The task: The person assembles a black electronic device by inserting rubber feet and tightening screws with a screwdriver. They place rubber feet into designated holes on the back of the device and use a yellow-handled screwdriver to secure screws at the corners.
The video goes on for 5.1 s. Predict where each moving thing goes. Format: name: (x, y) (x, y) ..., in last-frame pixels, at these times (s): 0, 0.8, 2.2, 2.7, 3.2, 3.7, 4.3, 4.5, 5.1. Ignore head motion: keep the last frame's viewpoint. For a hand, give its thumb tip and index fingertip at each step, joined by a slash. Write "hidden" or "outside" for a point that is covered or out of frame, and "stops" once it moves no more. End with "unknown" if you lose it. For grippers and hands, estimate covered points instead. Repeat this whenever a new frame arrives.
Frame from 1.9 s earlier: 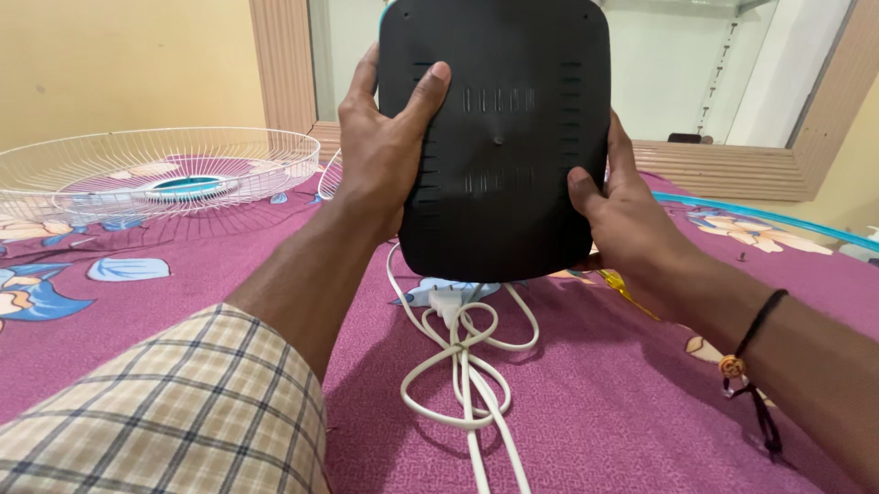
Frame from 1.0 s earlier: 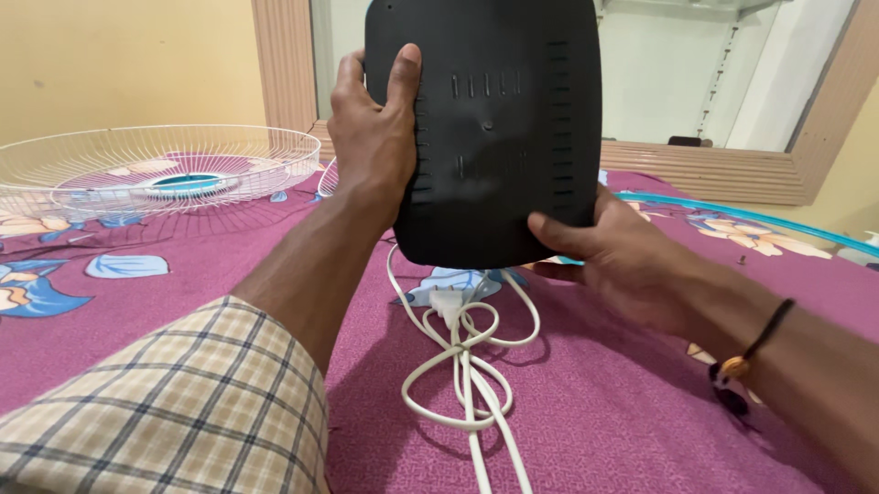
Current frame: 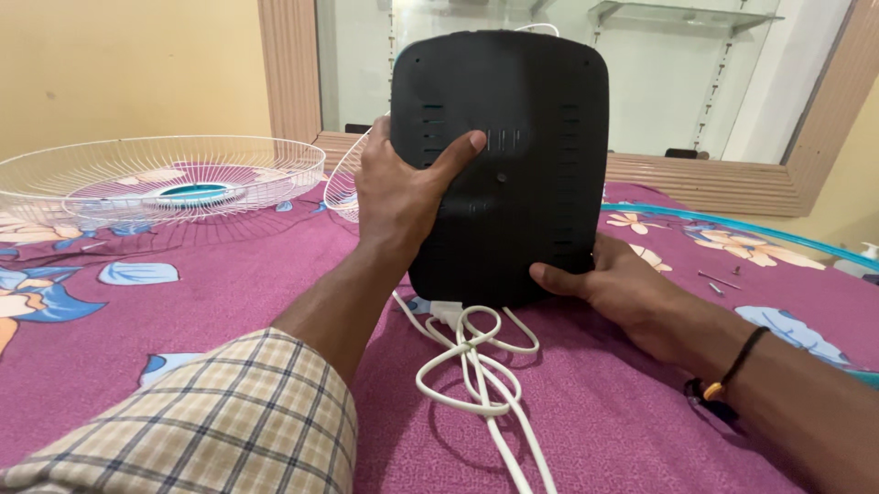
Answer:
black table fan base: (501, 170) (508, 166) (479, 166) stops
black rubber foot: hidden hidden (707, 305) (687, 260) (685, 258) (686, 251) (682, 245) (682, 246) (692, 242)
small metal screw: hidden hidden hidden (692, 324) (733, 247) (725, 237) (693, 246) hidden hidden
left hand: (486, 141)/(424, 123) (496, 48)/(475, 9) (695, 323)/(691, 311) (688, 268)/(671, 256) (692, 274)/(674, 246) (695, 268)/(679, 244) (691, 262)/(678, 231) (692, 264)/(679, 237) (702, 262)/(692, 232)
right hand: (528, 266)/(538, 256) (558, 260)/(578, 234) (774, 280)/(762, 272) (703, 311)/(702, 309) (746, 258)/(739, 261) (743, 239)/(730, 232) (705, 253)/(697, 247) (703, 254)/(696, 251) (713, 245)/(717, 243)

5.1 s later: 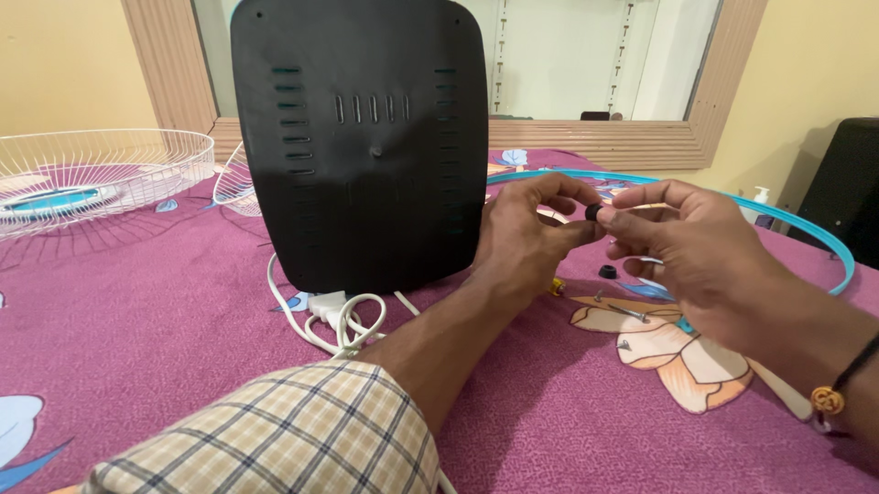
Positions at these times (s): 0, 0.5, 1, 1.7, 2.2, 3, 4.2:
black rubber foot: (593, 213) (591, 207) (602, 220) (615, 197) (605, 192) (633, 163) (363, 29)
left hand: (602, 232)/(593, 203) (600, 225)/(582, 198) (603, 239)/(603, 207) (598, 195)/(603, 194) (596, 189)/(595, 196) (564, 130)/(559, 112) (286, 32)/outside
right hand: (611, 214)/(616, 212) (614, 213)/(600, 211) (614, 210)/(604, 233) (627, 199)/(623, 207) (618, 194)/(612, 201) (638, 170)/(680, 179) (369, 35)/(377, 44)

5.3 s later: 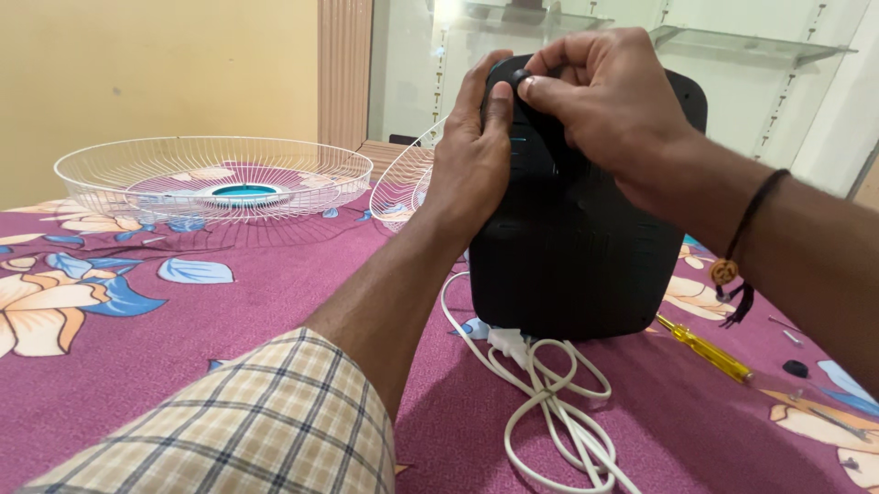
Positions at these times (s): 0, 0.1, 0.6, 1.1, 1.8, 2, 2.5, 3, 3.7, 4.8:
black table fan base: (584, 203) (583, 204) (584, 202) (579, 201) (579, 198) (575, 201) (585, 199) (587, 206) (604, 202) (604, 202)
left hand: (503, 86)/(503, 52) (503, 86)/(503, 52) (505, 87)/(503, 51) (506, 87)/(503, 53) (502, 86)/(502, 51) (501, 89)/(499, 51) (515, 77)/(501, 54) (521, 72)/(508, 70) (488, 63)/(457, 53) (708, 350)/(703, 340)
right hand: (523, 87)/(525, 86) (522, 85)/(524, 84) (523, 85)/(525, 87) (520, 77)/(524, 84) (517, 74)/(545, 85) (516, 81)/(553, 101) (533, 137)/(557, 162) (556, 168)/(575, 195) (646, 216)/(660, 245) (759, 309)/(769, 330)

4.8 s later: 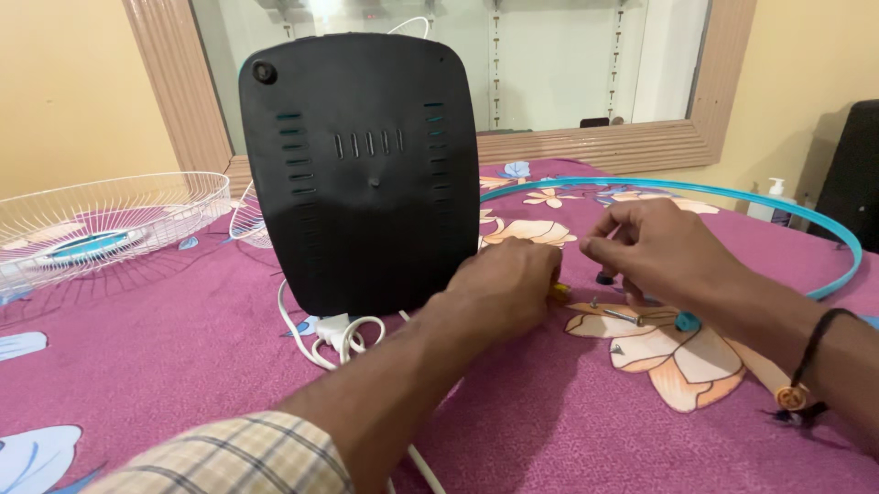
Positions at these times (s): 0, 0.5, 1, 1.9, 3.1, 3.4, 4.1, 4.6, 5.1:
black table fan base: (368, 177) (368, 177) (368, 177) (368, 177) (353, 182) (351, 183) (348, 178) stops
yellow-handled screwdriver: (556, 290) (555, 212) (551, 214) (542, 185) (365, 80) (373, 82) (355, 84) (328, 79) (329, 70)
left hand: (546, 289)/(546, 281) (543, 227)/(553, 202) (544, 224)/(550, 192) (264, 13)/outside (300, 76)/(289, 29) (300, 71)/(306, 42) (303, 71)/(296, 27) stops
right hand: (578, 242)/(592, 259) (600, 188)/(598, 216) (574, 177)/(550, 224) (568, 205)/(558, 206) (357, 67)/(357, 69) (362, 61)/(365, 67) (347, 66)/(357, 90) (312, 58)/(317, 69) (313, 41)/(320, 67)

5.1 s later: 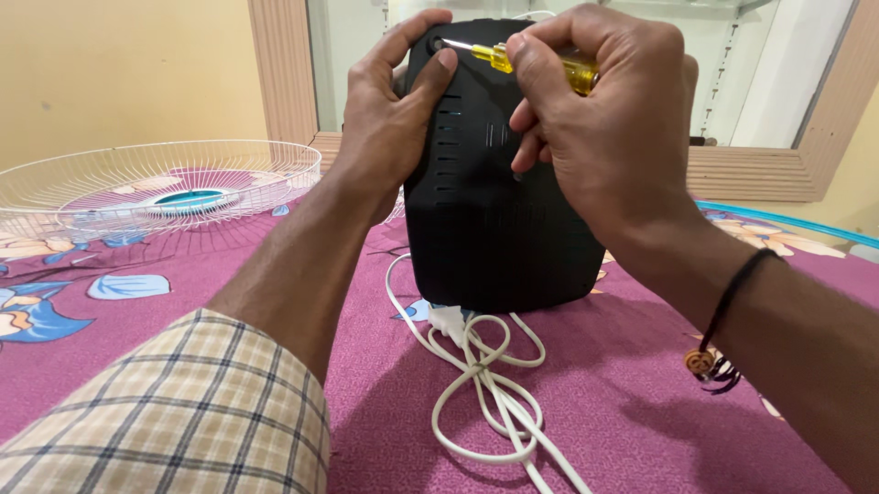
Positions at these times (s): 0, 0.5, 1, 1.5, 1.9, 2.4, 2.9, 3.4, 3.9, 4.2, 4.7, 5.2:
black table fan base: (505, 170) (505, 170) (506, 171) (507, 170) (517, 171) (520, 173) stops
yellow-handled screwdriver: (529, 63) (524, 65) (525, 70) (521, 65) (521, 34) (533, 45) (533, 37) (533, 14) (514, 1) (511, 24) (532, 17) (515, 42)
right hand: (511, 33)/(504, 59) (511, 35)/(506, 72) (513, 40)/(508, 79) (516, 24)/(515, 80) outside/(517, 24) (530, 11)/(525, 45) outside/(527, 35) (469, 17)/(517, 4) (483, 11)/(516, 41) outside/(526, 48) (524, 44)/(538, 31) (497, 15)/(524, 58)

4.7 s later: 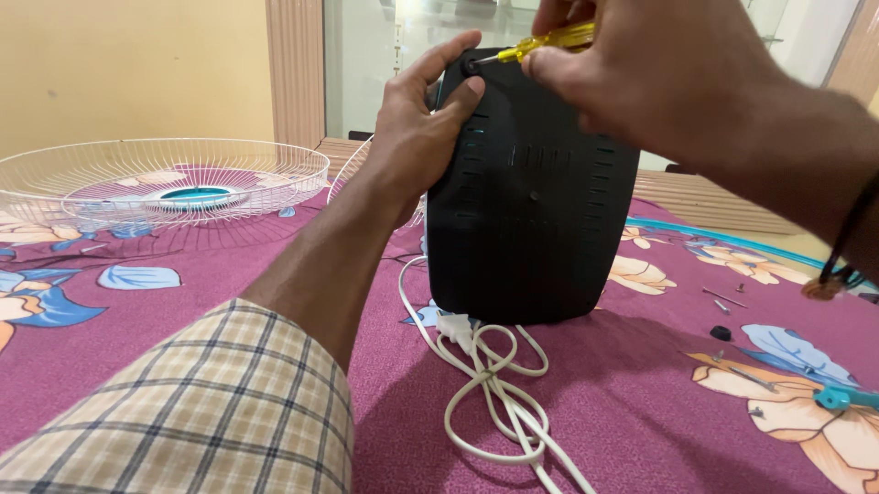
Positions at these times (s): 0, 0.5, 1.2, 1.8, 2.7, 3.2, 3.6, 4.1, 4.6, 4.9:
yellow-handled screwdriver: (552, 43) (533, 64) (570, 59) (548, 76) (544, 88) (544, 85) (571, 76) (545, 85) (540, 81) (536, 78)
left hand: (483, 83)/(479, 33) (481, 80)/(481, 39) (482, 77)/(485, 39) (484, 76)/(486, 38) (468, 86)/(475, 50) (481, 88)/(467, 59) stops
right hand: (543, 67)/(556, 55) (518, 38)/(540, 79) (572, 65)/(575, 56) (554, 63)/(549, 81) (544, 59)/(553, 81) (557, 88)/(550, 92) (552, 79)/(552, 69) (527, 88)/(522, 62) (520, 80)/(515, 72) (519, 68)/(519, 53)

